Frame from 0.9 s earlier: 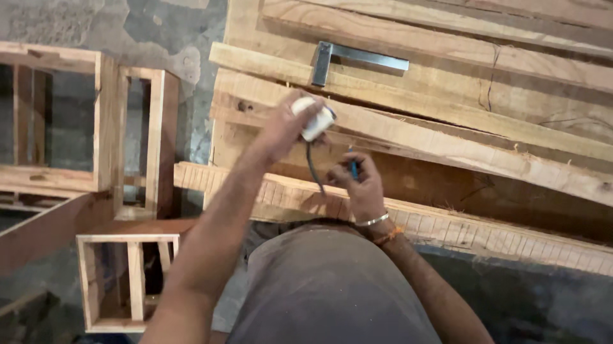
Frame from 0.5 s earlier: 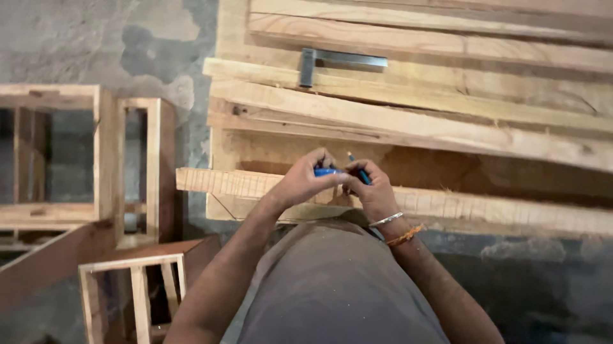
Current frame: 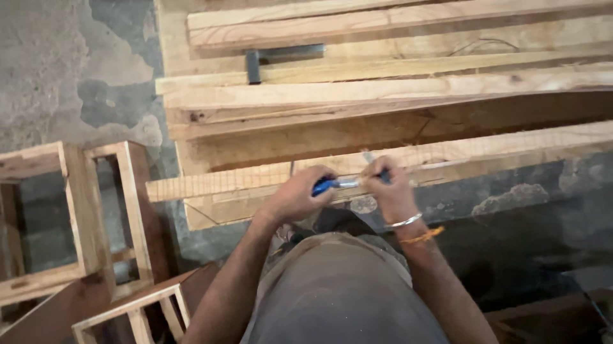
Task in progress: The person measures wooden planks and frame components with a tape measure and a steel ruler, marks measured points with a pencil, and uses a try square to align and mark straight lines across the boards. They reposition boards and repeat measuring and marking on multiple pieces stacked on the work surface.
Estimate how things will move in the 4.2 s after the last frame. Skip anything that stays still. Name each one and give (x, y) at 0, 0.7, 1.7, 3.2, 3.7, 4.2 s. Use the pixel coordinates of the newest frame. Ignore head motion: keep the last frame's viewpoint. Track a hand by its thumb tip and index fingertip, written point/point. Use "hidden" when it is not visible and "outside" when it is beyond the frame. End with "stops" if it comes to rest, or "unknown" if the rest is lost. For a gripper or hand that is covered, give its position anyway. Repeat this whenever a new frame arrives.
blue and white tape measure: (324, 185) (431, 167) (527, 143) (496, 151) (388, 179) (291, 188)
blue pencil: (378, 169) (498, 169) outside (566, 158) (458, 199) (359, 198)
left hand: (329, 194)/(329, 178) (450, 166)/(445, 160) (554, 139)/(541, 137) (509, 147)/(498, 147) (401, 177)/(393, 175) (302, 184)/(296, 182)
right hand: (368, 180)/(380, 171) (506, 160)/(492, 167) outside (561, 183)/(556, 164) (461, 193)/(443, 193) (351, 199)/(352, 204)

